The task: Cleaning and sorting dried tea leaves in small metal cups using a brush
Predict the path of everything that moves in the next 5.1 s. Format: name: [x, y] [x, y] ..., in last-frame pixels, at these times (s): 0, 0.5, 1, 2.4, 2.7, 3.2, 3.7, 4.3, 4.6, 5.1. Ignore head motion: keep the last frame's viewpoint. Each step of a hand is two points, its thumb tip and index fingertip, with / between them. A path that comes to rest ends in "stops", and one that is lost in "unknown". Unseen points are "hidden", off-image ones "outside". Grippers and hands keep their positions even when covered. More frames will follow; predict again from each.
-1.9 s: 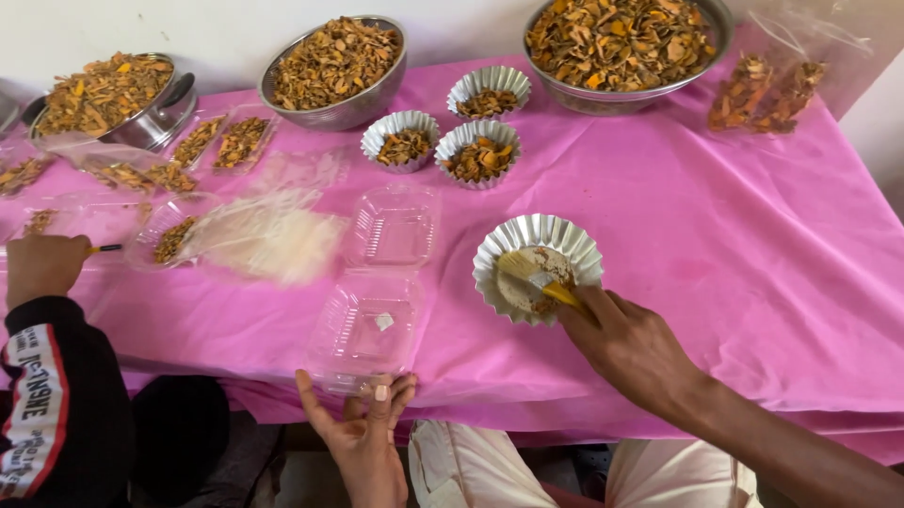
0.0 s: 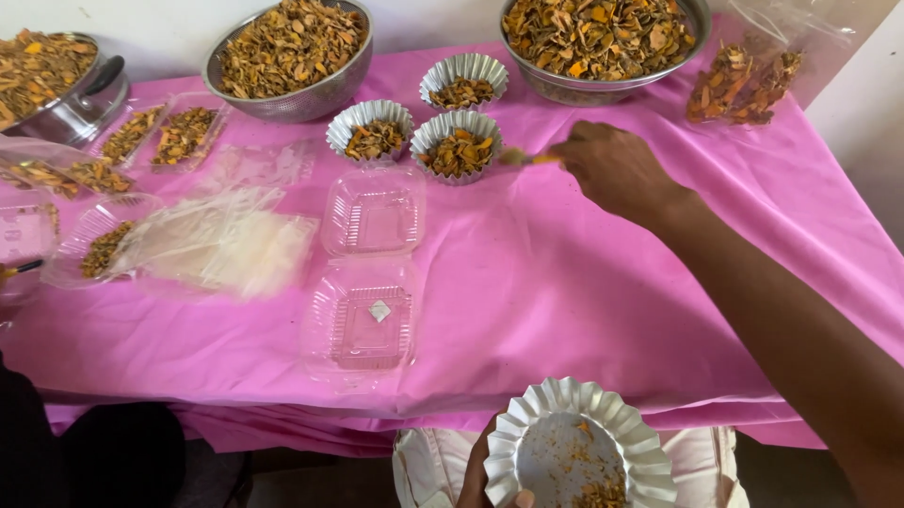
yellow-handled brush: [540, 158] [548, 121] [560, 148] [611, 170] [631, 220] [646, 210] [593, 213] [620, 158] [639, 137] [604, 225]
fluted metal cup with fine crumbs: hidden hidden [601, 483] [567, 479] [580, 478] [582, 482] [570, 476] stops
right hand: [561, 165]/[549, 157] [583, 123]/[554, 118] [602, 146]/[576, 136] [644, 178]/[623, 165] [689, 237]/[664, 215] [704, 234]/[685, 212] [642, 215]/[618, 205] [663, 156]/[638, 153] [689, 149]/[663, 128] [656, 226]/[630, 209]

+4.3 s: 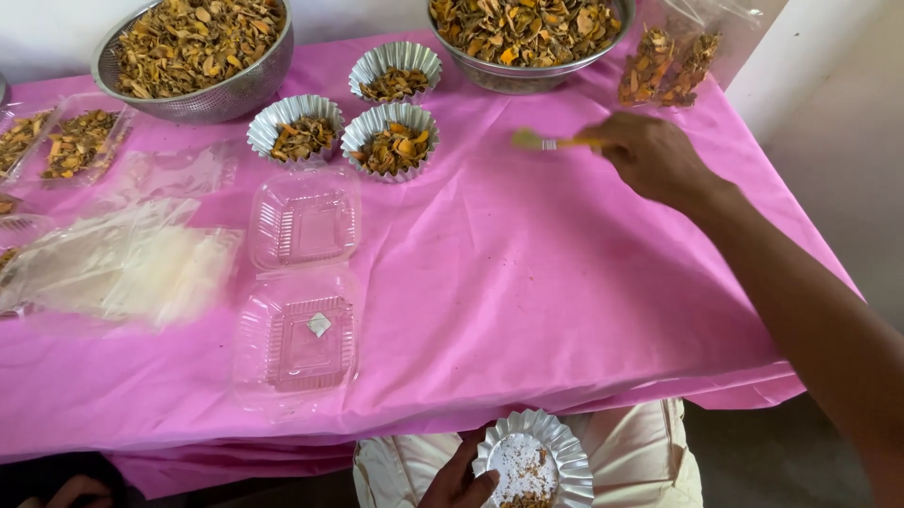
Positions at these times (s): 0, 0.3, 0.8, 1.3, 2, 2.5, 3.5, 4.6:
yellow-handled brush: [558, 144] [573, 121] [547, 214] [535, 238] [508, 201] [479, 201] [551, 250] [606, 292]
fluted metal cup with fine crumbs: [533, 467] [540, 466] [535, 469] [533, 473] [523, 461] [521, 460] [516, 450] [517, 434]
left hand: [497, 473]/[494, 424] [504, 471]/[499, 425] [499, 477]/[497, 431] [494, 474]/[493, 427] [479, 456]/[464, 409] [477, 455]/[465, 412] [471, 445]/[448, 405] [474, 436]/[447, 400]
right hand: [599, 140]/[575, 137] [622, 132]/[596, 112] [596, 211]/[570, 196] [583, 238]/[558, 227] [554, 205]/[525, 192] [522, 207]/[492, 189] [605, 264]/[576, 237] [666, 321]/[640, 290]

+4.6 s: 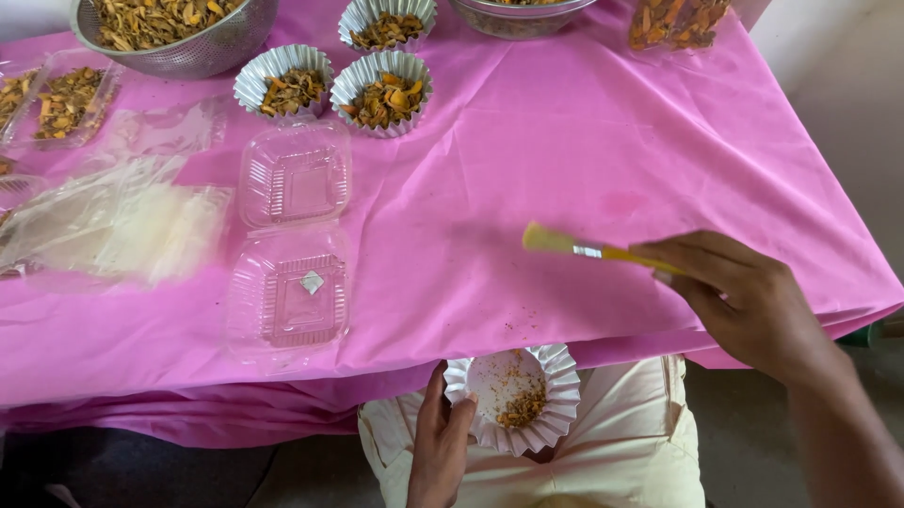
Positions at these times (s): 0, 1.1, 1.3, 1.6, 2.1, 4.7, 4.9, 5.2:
yellow-handled brush: [602, 253] [576, 368] [544, 280] [545, 364] [527, 334] hidden [664, 201] [624, 345]
fluted metal cup with fine crumbs: [511, 394] [509, 396] [502, 397] [494, 401] [484, 400] [493, 402] [516, 407] [534, 407]
left hand: [468, 396]/[444, 361] [462, 399]/[443, 363] [459, 402]/[450, 360] [447, 407]/[430, 362] [438, 408]/[421, 365] [444, 420]/[445, 363] [471, 413]/[469, 361] [489, 406]/[477, 360]
right hand: [663, 282]/[637, 250] [654, 376]/[608, 349] [605, 309]/[574, 275] [615, 370]/[574, 348] [599, 347]/[559, 323] unknown

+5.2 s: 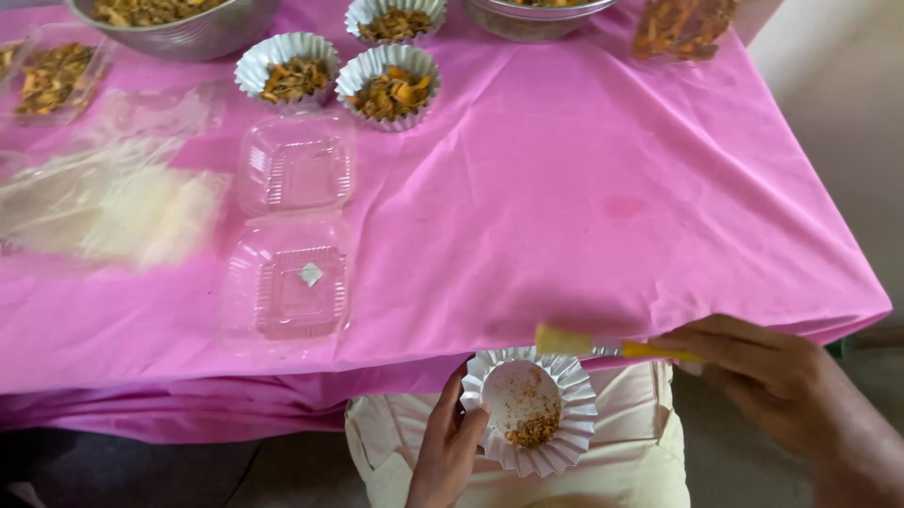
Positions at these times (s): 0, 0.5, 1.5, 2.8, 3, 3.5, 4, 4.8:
yellow-handled brush: [621, 349] [653, 348] [694, 195] [690, 310] [668, 381] [652, 278] [603, 346] [664, 283]
fluted metal cup with fine crumbs: [528, 409] [534, 410] [535, 407] [540, 413] [537, 415] [531, 414] [535, 423] [548, 429]
left hand: [484, 408]/[472, 361] [489, 410]/[480, 364] [491, 409]/[476, 366] [498, 413]/[478, 367] [496, 413]/[475, 370] [487, 416]/[470, 369] [486, 417]/[483, 369] [501, 424]/[502, 375]
right hand: [712, 362]/[667, 330] [739, 371]/[689, 338] [754, 222]/[731, 197] [757, 363]/[729, 327] [742, 410]/[711, 375] [723, 318]/[692, 283] [686, 351]/[629, 328] [713, 321]/[696, 283]

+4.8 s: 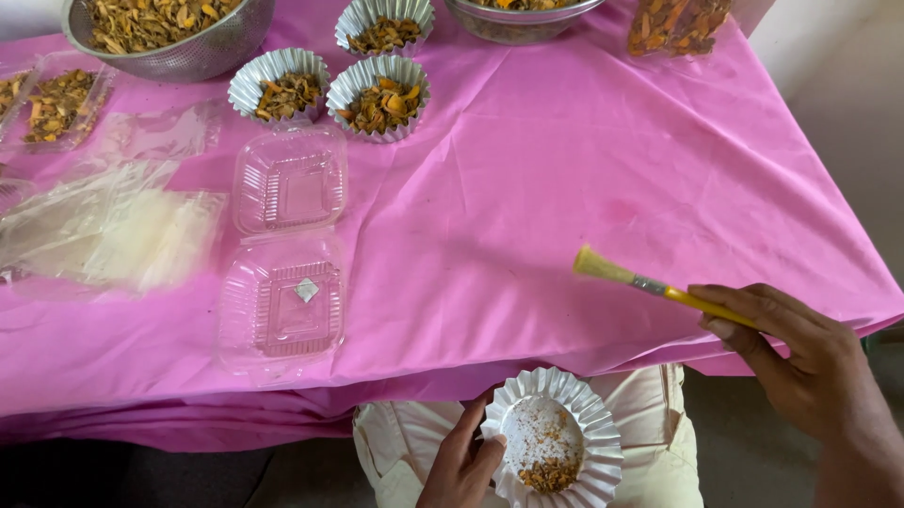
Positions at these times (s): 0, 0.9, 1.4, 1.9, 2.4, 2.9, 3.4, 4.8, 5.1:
yellow-handled brush: [664, 291] [526, 211] [637, 218] [633, 353] [549, 391] [473, 321] [609, 411] [681, 391] [692, 383]
fluted metal cup with fine crumbs: [551, 439] [533, 434] [516, 431] [527, 434] [525, 435] [495, 437] [510, 441] [449, 264] [458, 205]
left hand: [502, 435]/[503, 384] [482, 432]/[483, 382] [467, 428]/[463, 380] [478, 429]/[474, 378] [475, 433]/[472, 381] [443, 434]/[441, 383] [457, 436]/[458, 386] [392, 272]/[380, 223] [407, 225]/[394, 179]
right hand: [716, 329]/[697, 290] [584, 209]/[554, 202] [703, 255]/[670, 223] [711, 390]/[675, 354] [628, 403]/[589, 373] [548, 344]/[507, 322] [645, 443]/[623, 403] [701, 415]/[689, 389] [707, 409]/[689, 425]

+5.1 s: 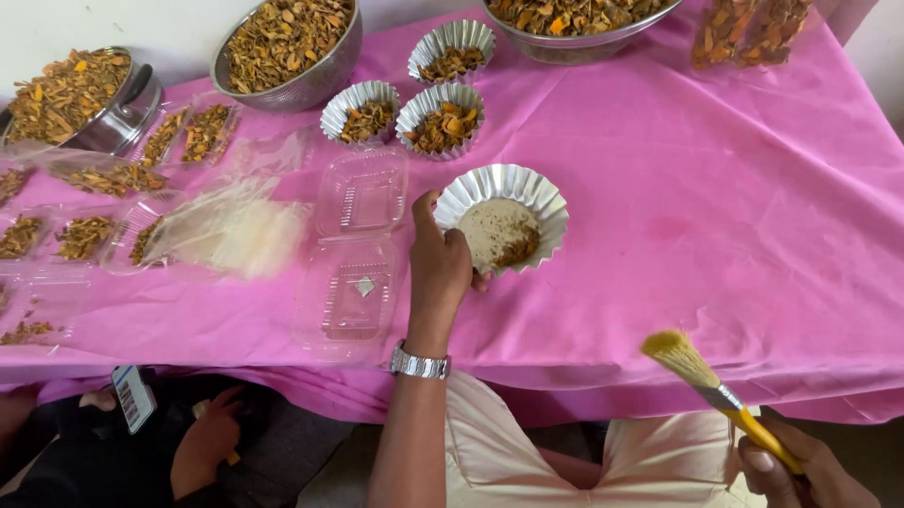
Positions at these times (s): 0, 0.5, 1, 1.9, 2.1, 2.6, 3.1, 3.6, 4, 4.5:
yellow-handled brush: [737, 411] [701, 414] [686, 407] [528, 214] [532, 201] [569, 222] [579, 212] [584, 209] [620, 196] [723, 199]
fluted metal cup with fine crumbs: [500, 219] [484, 212] [467, 215] stops
clear plastic clamshell container with sticker: [355, 241] [355, 241] [355, 241] [350, 245] [336, 216] [358, 113] [495, 94] [526, 129] [584, 130] [697, 163]
left hand: [447, 235]/[441, 195] [455, 240]/[414, 197] [445, 243]/[405, 207] [299, 294]/[297, 285] [288, 268]/[284, 254] [327, 205]/[295, 123] [415, 159]/[459, 94] [418, 175]/[459, 115] [518, 211]/[499, 133] [481, 211]/[493, 193]
right hand: [749, 439]/[732, 455] [725, 452]/[720, 424] [707, 446]/[698, 434] [565, 246]/[558, 218] [564, 233]/[562, 208] [597, 261]/[589, 247] [612, 253]/[601, 248] [619, 251]/[607, 244] [658, 250]/[642, 216] [727, 252]/[735, 212]

